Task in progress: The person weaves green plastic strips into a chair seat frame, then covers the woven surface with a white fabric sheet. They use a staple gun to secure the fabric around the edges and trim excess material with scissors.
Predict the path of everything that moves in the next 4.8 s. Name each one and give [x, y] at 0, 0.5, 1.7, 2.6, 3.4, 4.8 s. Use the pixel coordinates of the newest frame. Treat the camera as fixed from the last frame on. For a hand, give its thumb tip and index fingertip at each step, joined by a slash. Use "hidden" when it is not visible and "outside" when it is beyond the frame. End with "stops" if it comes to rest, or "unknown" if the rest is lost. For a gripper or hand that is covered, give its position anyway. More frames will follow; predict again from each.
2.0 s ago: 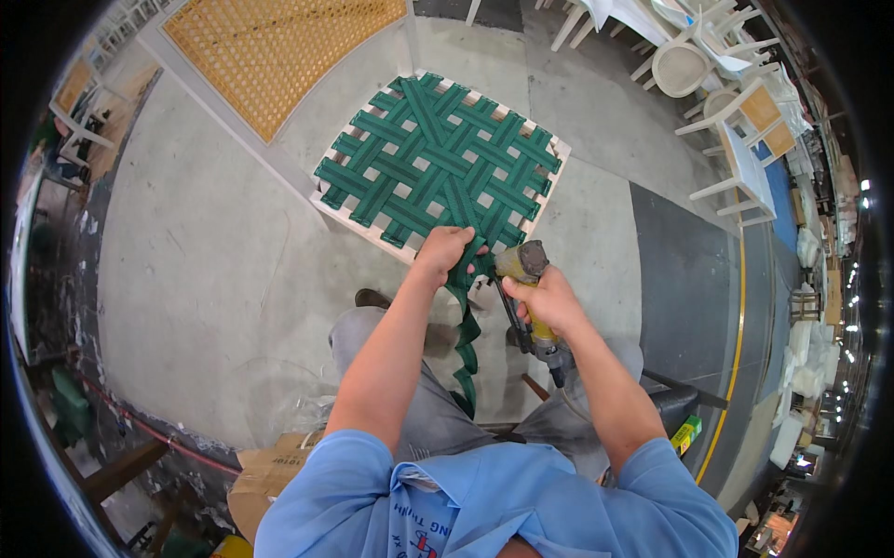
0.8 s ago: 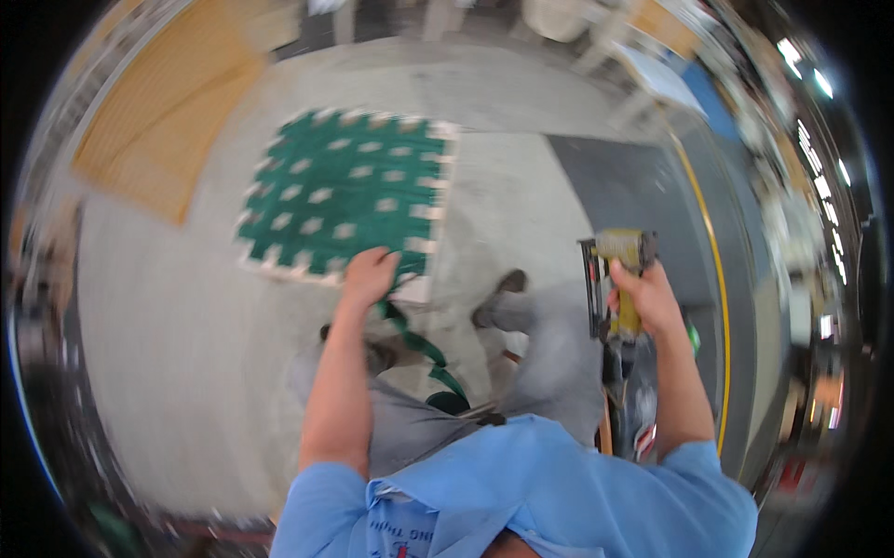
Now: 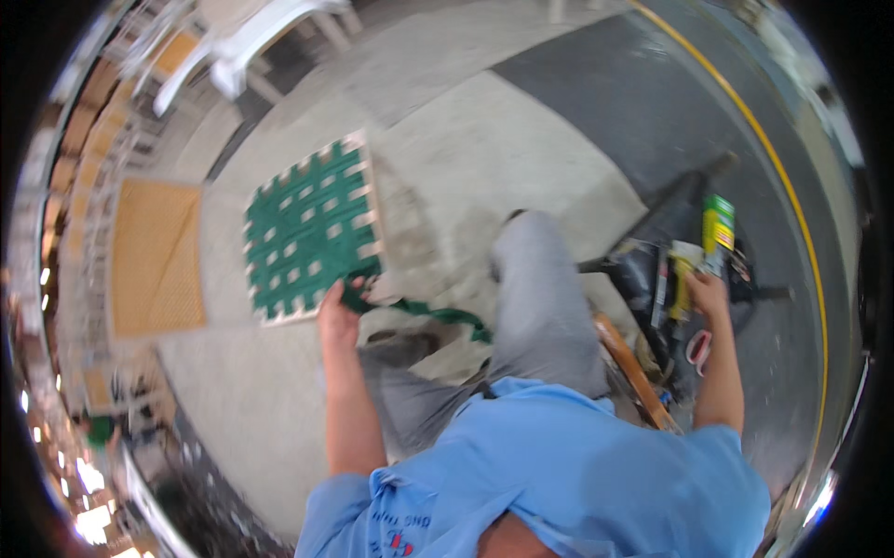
yellow pneumatic staple gun: [677, 283] [661, 287] [661, 287] [661, 287] [676, 274] [348, 290]
long green webbing strip: [398, 304] [375, 320] [386, 313] [379, 318] [377, 320] [378, 326]
left hand: [337, 278]/[345, 271] [316, 291]/[325, 290] [331, 268]/[341, 263] [331, 267]/[342, 264] [350, 279]/[321, 265] [354, 279]/[335, 260]
right hand: [682, 270]/[684, 280] [682, 346]/[693, 337] [367, 280]/[364, 278] [408, 280]/[404, 282] [672, 283]/[683, 284] [354, 286]/[371, 278]

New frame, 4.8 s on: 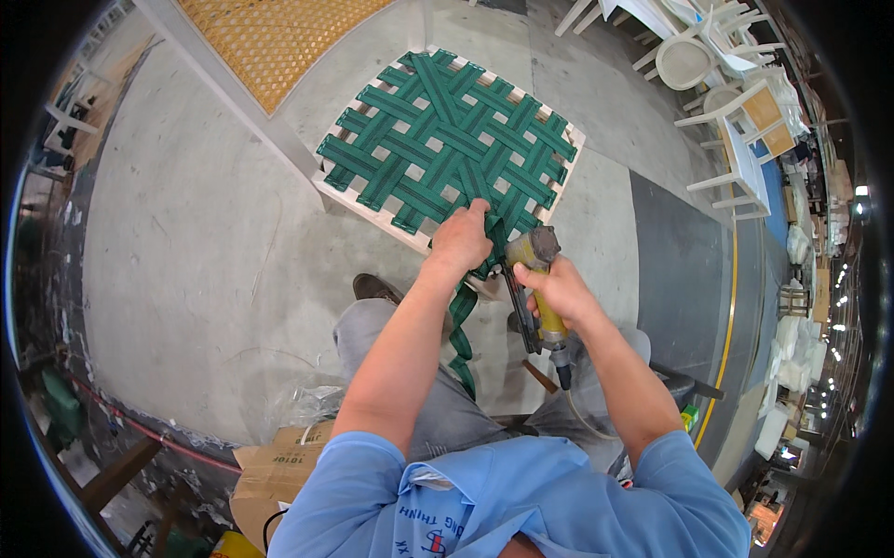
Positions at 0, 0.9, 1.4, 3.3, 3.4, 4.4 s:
yellow pneumatic staple gun: [538, 280] [680, 351] [665, 444] [652, 441] stops
red-handled scissors: [619, 489] [619, 489] [619, 489] [577, 272] [568, 266] [557, 281]
left hand: [486, 244]/[482, 207] [497, 256]/[485, 200] [479, 248]/[473, 196] [475, 226]/[477, 214] [473, 230]/[477, 218] [476, 246]/[486, 232]
right hand: [513, 267]/[519, 270] [673, 327]/[665, 325] [672, 423]/[659, 422] [572, 290]/[573, 264] [564, 283]/[563, 259] [548, 297]/[550, 273]

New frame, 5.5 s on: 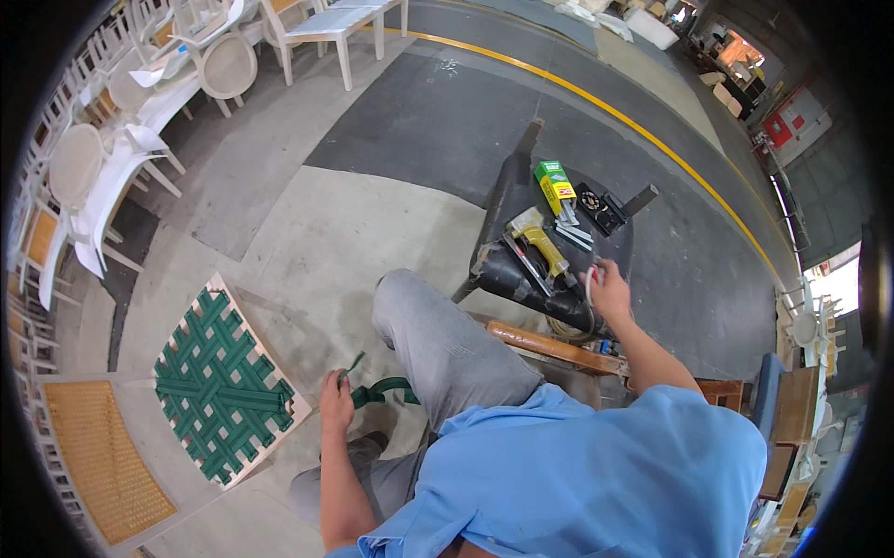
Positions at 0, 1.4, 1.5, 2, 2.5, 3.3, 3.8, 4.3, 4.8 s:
white chair with cane back and green woven seat: [221, 388] [218, 394] [215, 383] [258, 367] [242, 411] [260, 355] [270, 359] [262, 378] [262, 378]
red-handled scissors: [594, 275] hidden hidden hidden hidden hidden hidden [570, 275] [570, 275]
long green webbing strip: [366, 393] [343, 421] [336, 412] [339, 440] [316, 445] [323, 413] [356, 406] [296, 385] [322, 376]
left hand: [341, 373]/[338, 366] [300, 447]/[311, 441] [292, 452]/[300, 447] [288, 444]/[277, 438] [304, 456]/[284, 435] [274, 419]/[284, 392] [317, 398]/[329, 369] [242, 377]/[246, 362] [281, 378]/[275, 381]
right hand: [579, 271]/[597, 258] [250, 310]/[262, 305] [265, 313]/[273, 306] [351, 334]/[347, 319] [351, 398]/[358, 403] [339, 328]/[339, 312] [344, 322]/[348, 313] [350, 366]/[355, 368] [329, 357]/[319, 338]

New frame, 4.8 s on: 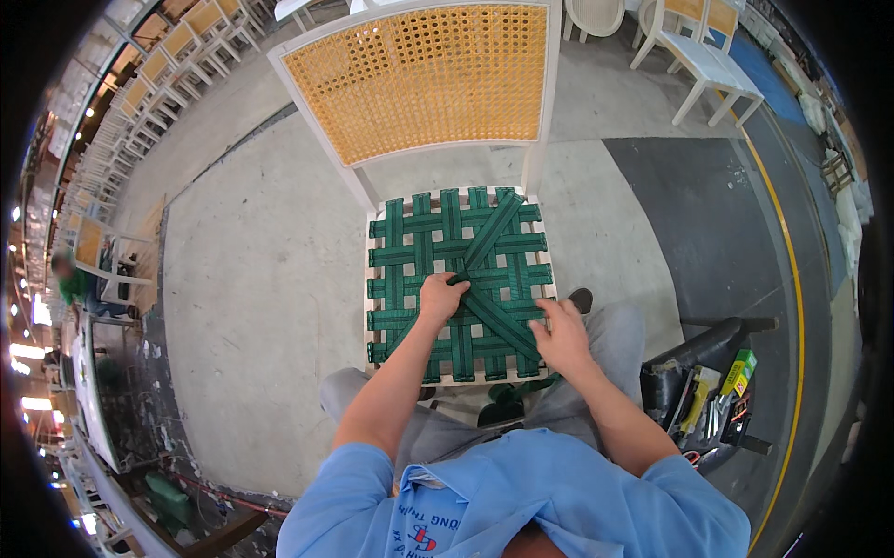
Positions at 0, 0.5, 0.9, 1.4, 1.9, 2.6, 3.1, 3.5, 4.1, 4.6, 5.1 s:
long green webbing strip: [500, 321] [507, 328] [519, 320] [523, 306] [425, 235] [391, 261] [406, 263] [419, 246] [427, 243] [427, 238] [422, 259]
left hand: [466, 283]/[455, 277] [441, 266]/[440, 275] [438, 279]/[441, 291] [453, 278]/[451, 285] [394, 208]/[399, 222] [391, 261]/[394, 260] [400, 263]/[394, 254] [425, 267]/[427, 260] [406, 238]/[391, 222] [414, 237]/[391, 216] [415, 246]/[398, 227]
right hand: [528, 321]/[534, 300] [476, 268]/[455, 286] [474, 258]/[454, 287] [474, 254]/[458, 274] [476, 256]/[467, 229] [395, 253]/[387, 243] [402, 251]/[398, 245] [395, 220]/[397, 218] [391, 212]/[393, 211] [410, 198]/[414, 187] [695, 378]/[702, 377]

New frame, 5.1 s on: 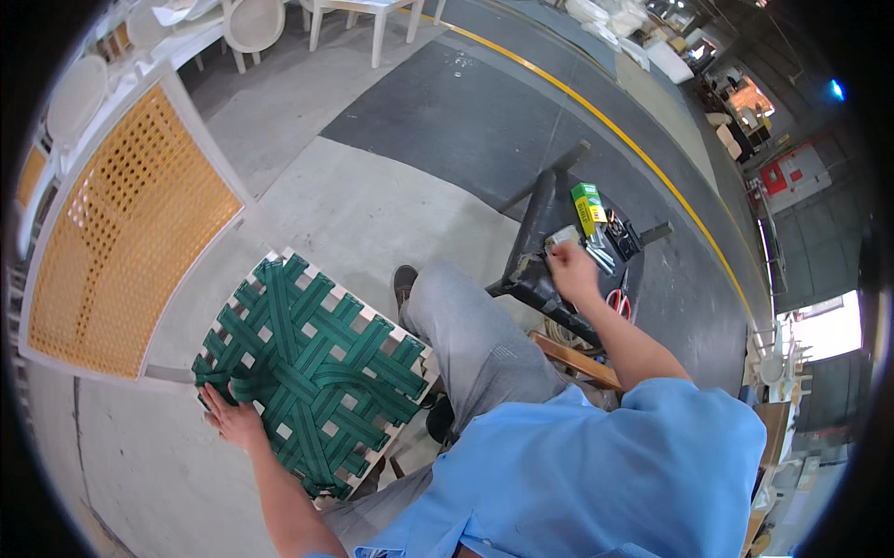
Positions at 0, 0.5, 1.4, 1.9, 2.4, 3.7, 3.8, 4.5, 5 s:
white chair with cane back and green woven seat: [300, 374] [300, 374] [300, 374] [300, 374] [300, 374] [300, 374] [300, 374] [300, 374] [237, 389]
yellow pneumatic staple gun: [559, 251] [570, 257] [181, 384] [184, 380] [186, 387] [220, 349] [243, 335] [569, 261] [572, 262]
long green webbing strip: [249, 386] [212, 416] [210, 429] [210, 429] [212, 434] [207, 437] [205, 431] [301, 444] [301, 444]
left hand: [234, 383]/[209, 379] [223, 384]/[193, 385] [235, 385]/[200, 379] [235, 386]/[201, 378] [229, 392]/[217, 380] [227, 397]/[217, 387] [225, 400]/[216, 390] [370, 426]/[393, 425] [311, 437]/[320, 432]
right hand: [552, 256]/[557, 249] [572, 263]/[568, 242] [181, 384]/[180, 368] [185, 385]/[184, 369] [184, 391]/[187, 379] [219, 331]/[217, 313] [238, 313]/[235, 296] [564, 231]/[557, 246] [573, 233]/[583, 220]

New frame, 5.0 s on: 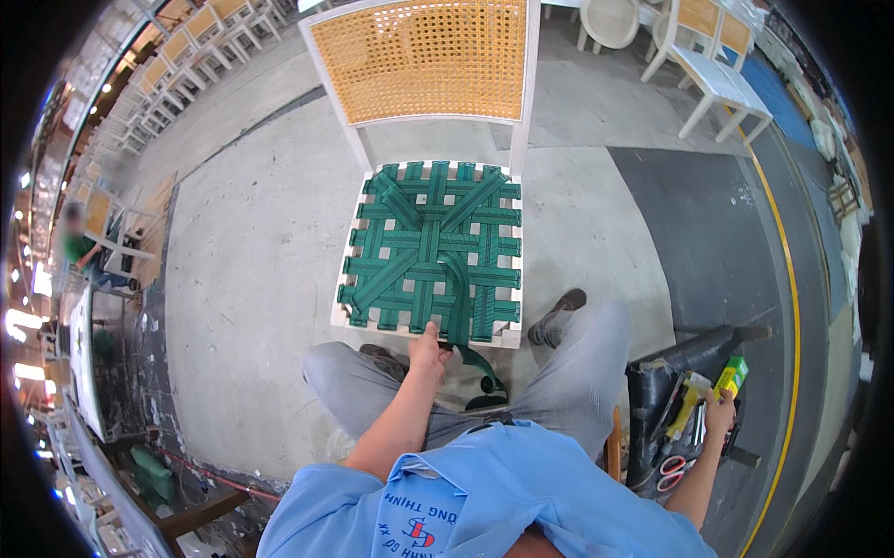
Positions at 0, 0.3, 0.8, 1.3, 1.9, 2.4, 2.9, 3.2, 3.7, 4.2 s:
white chair with cane back and green woven seat: [433, 240] [431, 235] [431, 235] [425, 231] [419, 228] [408, 230] [420, 226] stops
long green webbing strip: [458, 307] [458, 307] [489, 336] [469, 318] [477, 333] [467, 329] [475, 328] [483, 330] [480, 329] [473, 334]
left hand: [430, 319]/[437, 324] [428, 288]/[402, 283] [515, 343]/[522, 345] [444, 307]/[452, 316] [424, 294]/[421, 310] [416, 298]/[414, 314] [500, 332]/[487, 348] [500, 334]/[486, 348] [505, 335]/[496, 348] [496, 337]/[485, 349]
right hand: [709, 389]/[723, 389] [713, 368]/[726, 359] [519, 282]/[511, 293] [471, 292]/[469, 309] [504, 357]/[504, 377] [493, 348]/[499, 363] [491, 345]/[494, 344] [492, 346]/[495, 347] [694, 402]/[701, 403] [683, 406]/[688, 405]

